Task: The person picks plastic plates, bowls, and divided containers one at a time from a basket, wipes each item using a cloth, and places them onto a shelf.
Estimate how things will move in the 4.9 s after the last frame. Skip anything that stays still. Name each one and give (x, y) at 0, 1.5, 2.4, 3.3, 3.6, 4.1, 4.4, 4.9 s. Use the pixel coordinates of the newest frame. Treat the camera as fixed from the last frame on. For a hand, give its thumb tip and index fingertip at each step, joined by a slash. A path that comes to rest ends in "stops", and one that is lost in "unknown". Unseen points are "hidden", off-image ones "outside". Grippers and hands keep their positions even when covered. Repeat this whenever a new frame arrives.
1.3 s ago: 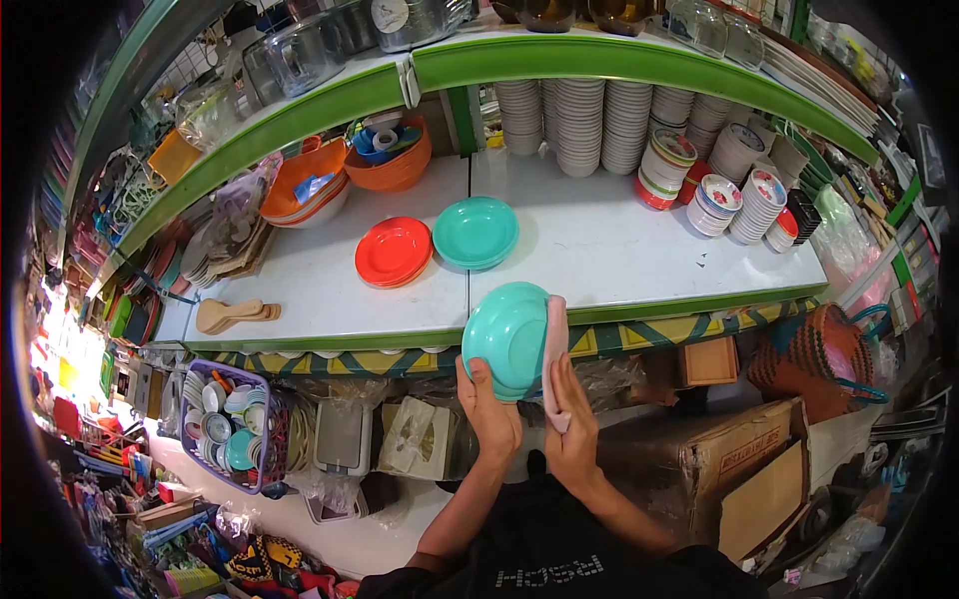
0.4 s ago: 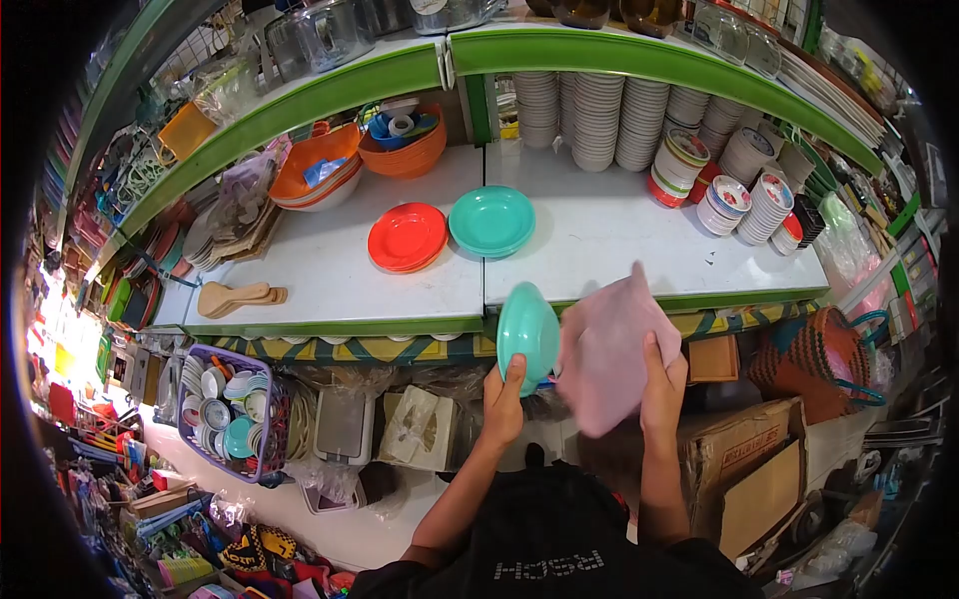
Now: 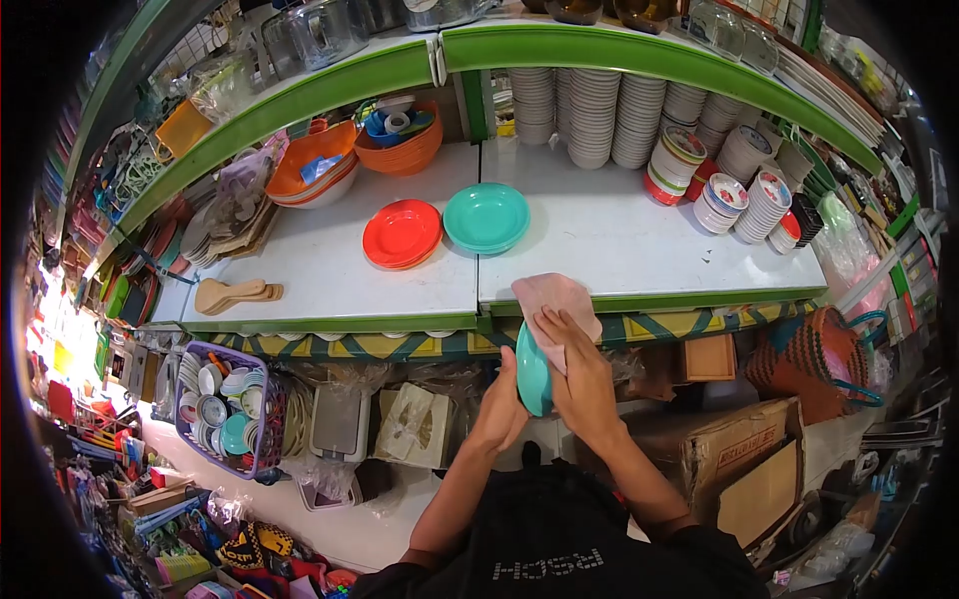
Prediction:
teal plastic plate: (533, 370) (534, 365) (519, 375) (466, 343) (487, 310) (491, 234) (486, 215) (485, 216)
pink cloth: (557, 313) (572, 321) (538, 342) (566, 285) stops
left hand: (502, 346)/(546, 338) (500, 341)/(533, 331) (487, 353)/(514, 344) (462, 371)/(465, 359) (492, 357)/(501, 333) (483, 275)/(500, 258) (491, 251)/(495, 234) (364, 348)/(358, 322)
right hand: (558, 360)/(543, 316) (577, 361)/(568, 329) (563, 380)/(543, 343) (594, 242)/(586, 238) (598, 240)/(605, 223) (525, 271)/(518, 258) (514, 243)/(509, 232) (386, 331)/(374, 319)

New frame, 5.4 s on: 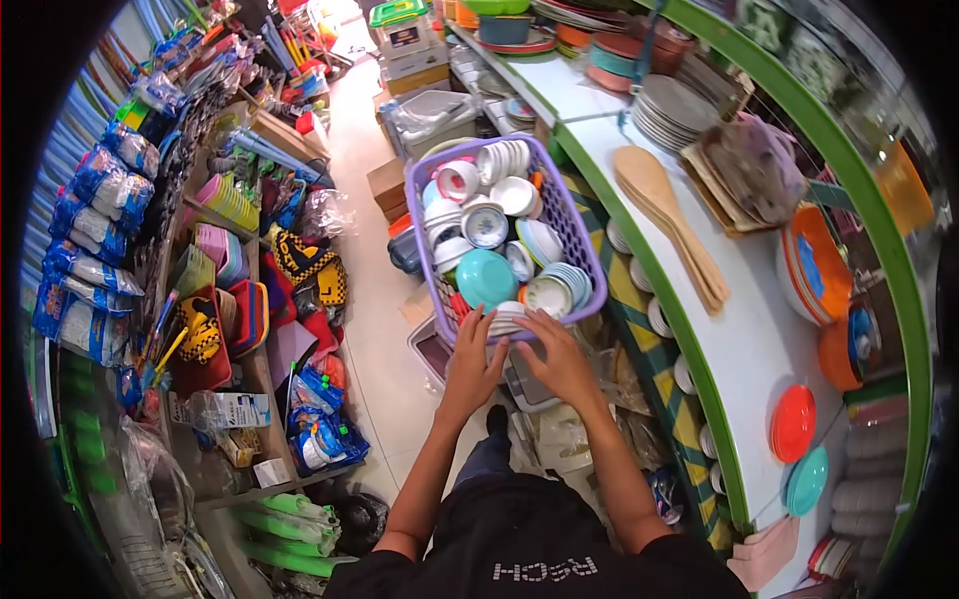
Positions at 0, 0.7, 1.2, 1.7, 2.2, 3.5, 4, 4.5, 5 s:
teal plastic plate: (485, 279) (486, 256) (559, 307) (653, 472) (695, 567) (709, 597) (715, 584) (716, 576) (725, 586)
pink cloth: (766, 553) (766, 553) (766, 553) (766, 553) (766, 553) (750, 592) (741, 588) outside outside
left hand: (503, 341)/(492, 311) (476, 267)/(473, 247) (521, 255)/(523, 227) (658, 429)/(668, 445) (716, 539)/(715, 549) (743, 574)/(746, 575) (738, 569)/(741, 573) (731, 566)/(737, 564) (731, 595)/(751, 559)
right hand: (522, 347)/(518, 318) (491, 274)/(493, 237) (600, 295)/(597, 277) (691, 490)/(704, 463) (738, 592)/(747, 577) outside/(747, 593) outside/(733, 589) outside outside

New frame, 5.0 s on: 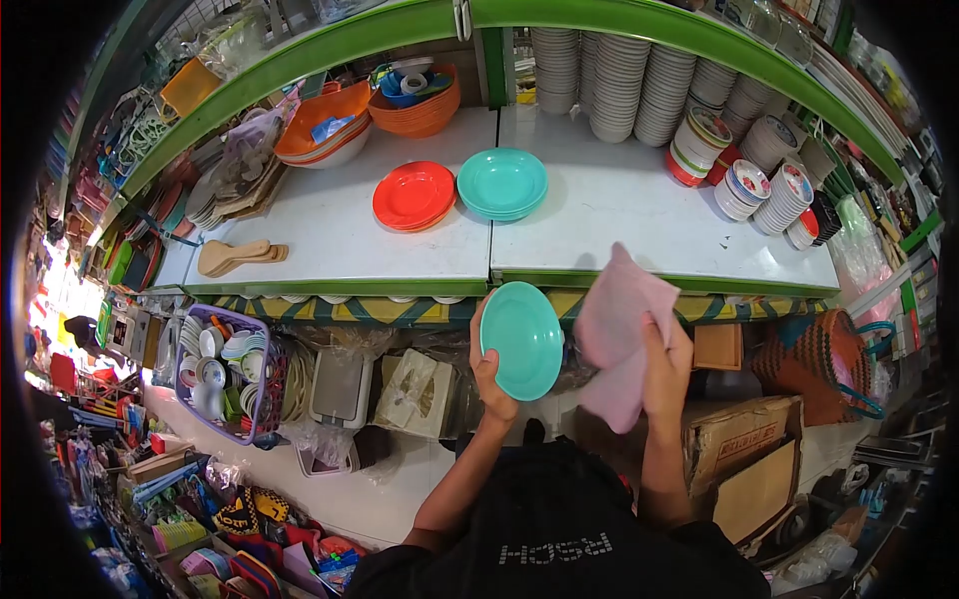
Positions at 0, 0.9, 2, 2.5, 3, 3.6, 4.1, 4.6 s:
teal plastic plate: (520, 341) (494, 362) hidden hidden (520, 362) (523, 361) (547, 326) (520, 360)
pink cloth: (623, 334) (532, 344) (547, 342) (537, 365) (650, 371) (561, 384) (587, 390) (611, 334)
left hand: (490, 349)/(494, 296) (467, 329)/(513, 309) (497, 340)/(526, 327) (490, 334)/(521, 321) (476, 326)/(513, 322) (478, 332)/(519, 321) (494, 339)/(500, 312) (486, 350)/(498, 332)
right hand: (641, 319)/(633, 300) (541, 403)/(499, 380) (523, 395)/(495, 361) (570, 438)/(523, 428) (683, 368)/(653, 334) (586, 409)/(558, 379) (600, 349)/(591, 344) (612, 335)/(604, 314)

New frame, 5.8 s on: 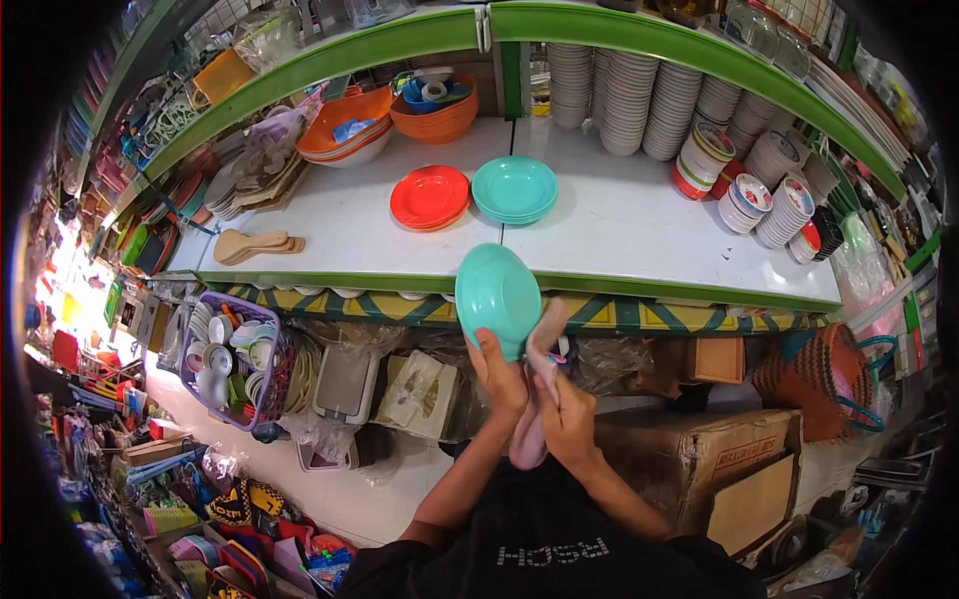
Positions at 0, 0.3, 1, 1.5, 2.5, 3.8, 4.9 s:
teal plastic plate: (498, 301) (493, 300) (520, 395) (507, 406) (518, 356) (497, 280) (511, 188)
pink cloth: (538, 382) (565, 371) (531, 329) (536, 365) (545, 336) (603, 249) (611, 258)
left hand: (474, 330)/(470, 304) (476, 328)/(484, 303) (447, 327)/(520, 316) (464, 327)/(527, 327) (492, 333)/(522, 329) (505, 315)/(507, 292) (505, 224)/(508, 200)
right hand: (543, 385)/(542, 356) (602, 348)/(586, 343) (522, 388)/(497, 361) (572, 424)/(541, 417) (560, 390)/(540, 362) (638, 201)/(630, 198) (534, 212)/(526, 192)

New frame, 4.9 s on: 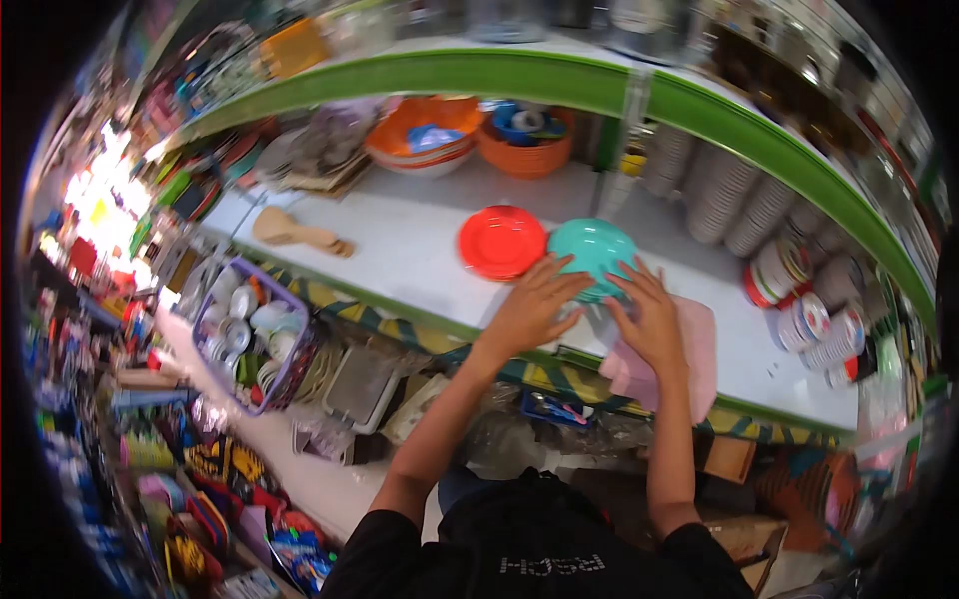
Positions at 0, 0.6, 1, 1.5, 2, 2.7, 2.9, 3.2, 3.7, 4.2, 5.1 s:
pink cloth: (670, 356) (670, 356) (670, 356) (670, 356) (670, 356) (670, 356) (670, 356) (670, 356) (658, 345) (716, 348) (595, 424)
green divided dish: (246, 368) (246, 368) (246, 368) (245, 362) (230, 354) (376, 381) (466, 417) (572, 437) (611, 415) (607, 417) (565, 437)
left hand: (581, 307)/(590, 281) (270, 385)/(264, 370) (240, 371)/(232, 360) (244, 375)/(239, 360) (231, 365)/(225, 354) (347, 356)/(379, 340) (442, 388)/(477, 374) (558, 411)/(588, 396) (595, 394)/(621, 371) (587, 395)/(632, 392) (557, 397)/(593, 425)
right hand: (613, 300)/(610, 275) (292, 377)/(283, 367) (245, 360)/(239, 351) (246, 357)/(244, 351) (228, 344)/(225, 338) (384, 361)/(395, 354) (489, 404)/(501, 398) (629, 414)/(632, 413) (684, 327)/(713, 321) (752, 355)/(747, 346) (615, 459)/(590, 429)

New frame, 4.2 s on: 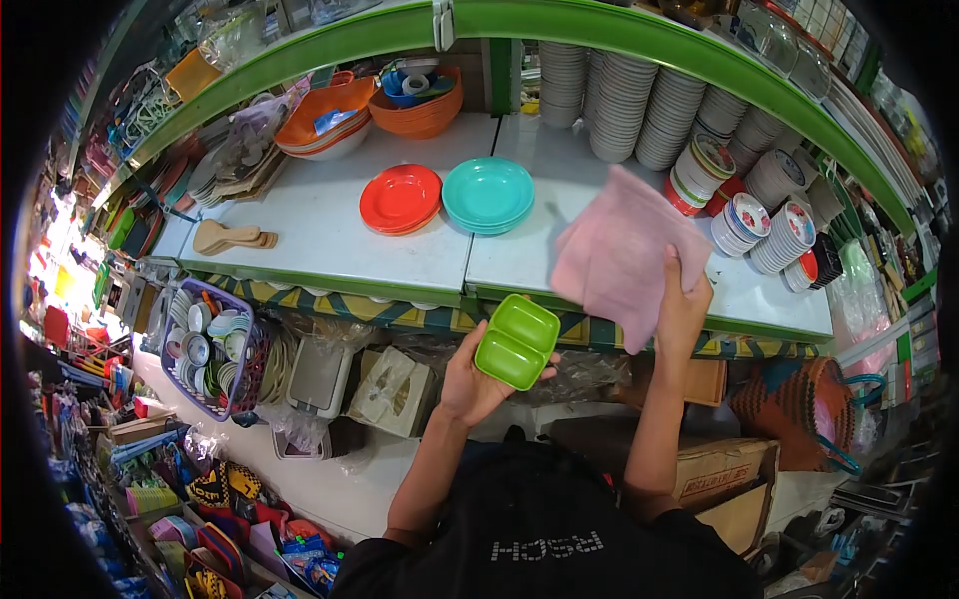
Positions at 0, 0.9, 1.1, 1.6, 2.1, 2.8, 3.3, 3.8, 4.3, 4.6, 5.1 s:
pink cloth: (628, 255) (516, 355) (515, 367) (558, 340) (559, 372) (555, 374) (547, 348) (536, 373) (531, 349) (529, 346) (539, 370)
green divided dish: (517, 341) (483, 370) (479, 377) (509, 388) (512, 373) (512, 373) (519, 379) (497, 377) (510, 380) (508, 375) (508, 359)
left hand: (482, 319)/(535, 310) (457, 327)/(503, 353) (459, 337)/(497, 365) (484, 348)/(522, 383) (493, 333)/(527, 367) (485, 337)/(529, 367) (485, 348)/(526, 331) (461, 332)/(522, 355) (479, 320)/(545, 360) (497, 323)/(539, 351) (493, 334)/(526, 325)
right hand: (662, 249)/(658, 244) (535, 385)/(500, 356) (546, 406)/(507, 382) (588, 367)/(547, 338) (571, 389)/(553, 360) (566, 407)/(543, 387) (539, 376)/(531, 349) (554, 408)/(523, 393) (538, 387)/(514, 364) (537, 392)/(517, 367) (541, 415)/(514, 397)

